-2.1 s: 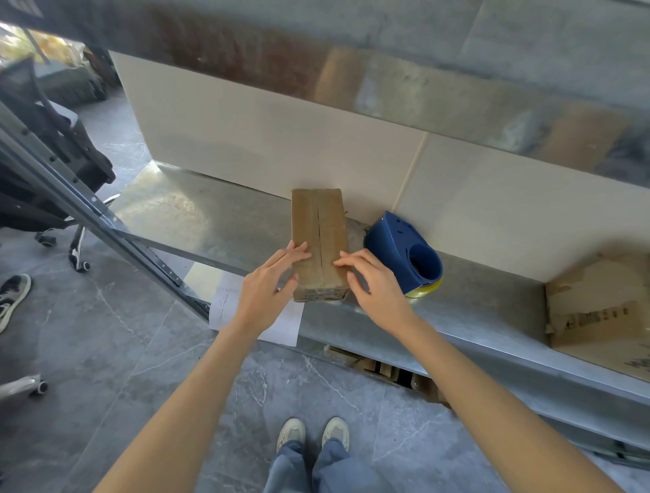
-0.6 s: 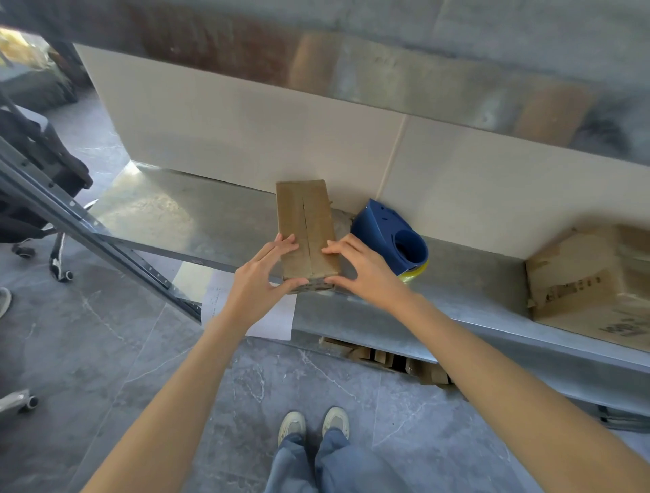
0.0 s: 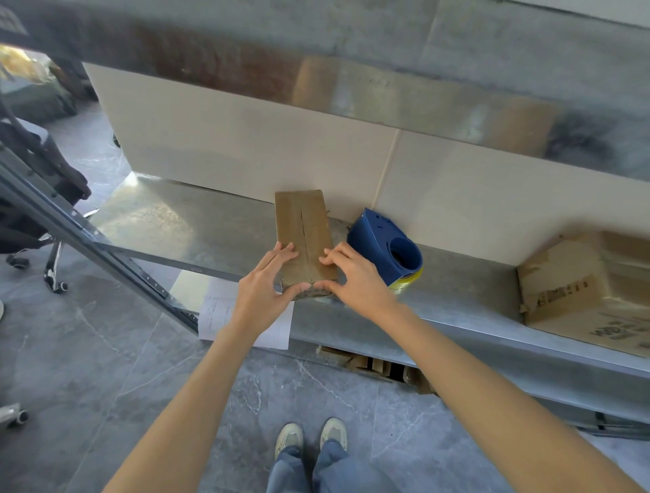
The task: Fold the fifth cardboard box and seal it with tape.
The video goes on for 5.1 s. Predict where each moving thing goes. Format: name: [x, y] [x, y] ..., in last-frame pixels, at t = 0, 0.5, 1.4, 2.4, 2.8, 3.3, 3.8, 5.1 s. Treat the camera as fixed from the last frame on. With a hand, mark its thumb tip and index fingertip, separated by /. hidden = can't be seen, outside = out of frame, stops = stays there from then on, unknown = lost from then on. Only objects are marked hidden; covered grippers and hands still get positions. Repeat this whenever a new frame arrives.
small brown cardboard box: [305, 242] [306, 242] [298, 245] [275, 252] [282, 249] [282, 244] [283, 238] [289, 239]
left hand: [309, 282]/[298, 252] [301, 292]/[297, 249] [283, 292]/[285, 253] [253, 290]/[246, 256] [238, 263]/[238, 243] [274, 248]/[241, 225] [292, 265]/[268, 241] [276, 270]/[261, 247]
right hand: [315, 282]/[322, 259] [317, 289]/[321, 257] [330, 291]/[313, 260] [318, 263]/[302, 233] [325, 274]/[311, 250] [330, 276]/[314, 242] [309, 278]/[310, 247] [366, 256]/[367, 217]

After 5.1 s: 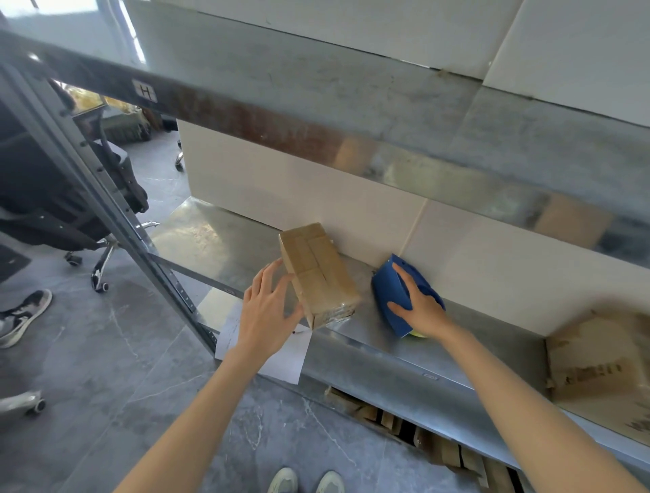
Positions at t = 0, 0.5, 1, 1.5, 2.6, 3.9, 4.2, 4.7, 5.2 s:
blue tape dispenser: [404, 296] [407, 298] [397, 292] [367, 321] [378, 340] [396, 341] [394, 341] [391, 340] [388, 339]
left hand: [301, 302]/[291, 278] [301, 308]/[294, 281] [316, 298]/[321, 281] [311, 299]/[333, 284] [308, 311]/[313, 308] [301, 312]/[310, 289] [303, 310]/[311, 289] [306, 303]/[309, 298] [309, 315]/[310, 296]
right hand: [389, 301]/[394, 264] [398, 307]/[386, 274] [387, 305]/[378, 274] [358, 340]/[342, 309] [371, 356]/[351, 322] [390, 353]/[370, 324] [387, 352]/[370, 322] stops

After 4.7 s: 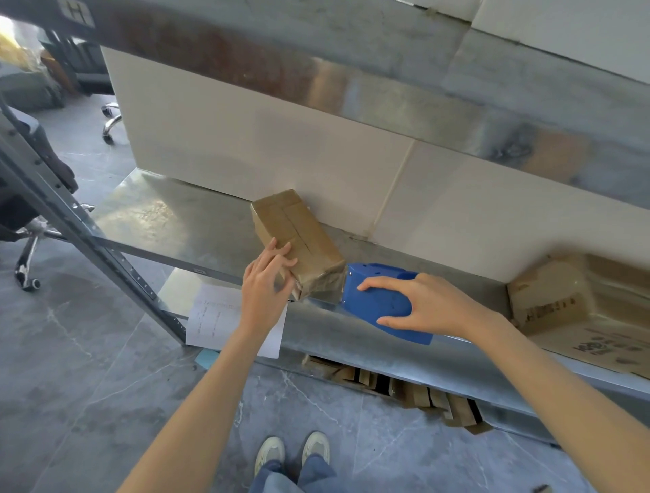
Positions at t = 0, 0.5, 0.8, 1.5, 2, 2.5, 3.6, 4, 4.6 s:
blue tape dispenser: [387, 300] [383, 300] [382, 299] [383, 298] [386, 297] [371, 301] [407, 296] [388, 291] [364, 273]
left hand: [288, 275]/[292, 269] [292, 287]/[291, 267] [286, 271]/[291, 267] [289, 283]/[292, 268] [304, 296]/[297, 263] [293, 297]/[290, 262] [286, 293]/[283, 258] stops
right hand: [379, 313]/[359, 286] [375, 314]/[357, 286] [375, 311]/[357, 284] [375, 310]/[356, 283] [376, 309]/[357, 282] [363, 312]/[342, 286] [401, 311]/[380, 287] [375, 300]/[359, 273] [337, 288]/[327, 261]

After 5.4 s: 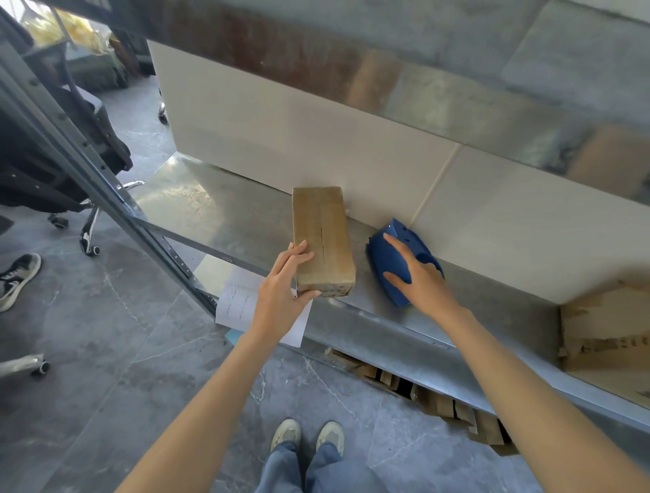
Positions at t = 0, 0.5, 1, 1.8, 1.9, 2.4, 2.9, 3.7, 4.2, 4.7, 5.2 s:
left hand: [320, 293]/[311, 256] [316, 293]/[311, 252] [316, 293]/[311, 251] [322, 286]/[311, 257] [324, 288]/[311, 256] [304, 278]/[314, 257] [291, 277]/[313, 256] [299, 272]/[311, 257] [323, 284]/[313, 255] [317, 286]/[311, 252] [317, 298]/[308, 256]
right hand: [388, 274]/[388, 235] [388, 280]/[402, 234] [338, 292]/[335, 253] [329, 287]/[337, 260] [329, 288]/[336, 260] [339, 273]/[337, 262] [353, 268]/[338, 257] [348, 264]/[340, 255] [334, 286]/[337, 256] [337, 289]/[336, 257] [350, 283]/[332, 261]

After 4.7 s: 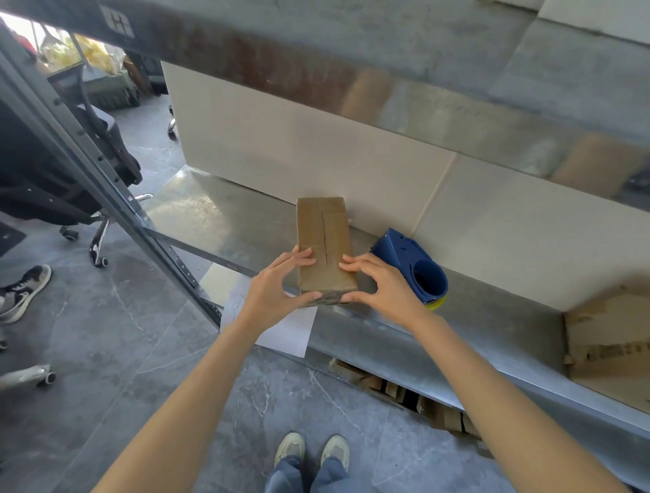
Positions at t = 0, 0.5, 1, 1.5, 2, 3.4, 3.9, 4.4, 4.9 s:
small brown cardboard box: [325, 250] [318, 251] [318, 251] [308, 252] [306, 255] [306, 252] [325, 225] [489, 257] [533, 310]
left hand: [320, 293]/[314, 260] [320, 304]/[311, 264] [312, 273]/[299, 243] [304, 268]/[294, 251] [298, 256]/[305, 228] [286, 269]/[268, 221] [297, 242]/[281, 190] [388, 253]/[383, 201] [441, 299]/[441, 253]
right hand: [340, 296]/[338, 264] [352, 290]/[335, 268] [359, 276]/[345, 261] [314, 278]/[330, 251] [321, 258]/[321, 234] [316, 259]/[356, 237] [333, 251]/[371, 223] [497, 288]/[546, 266] [547, 334]/[583, 314]

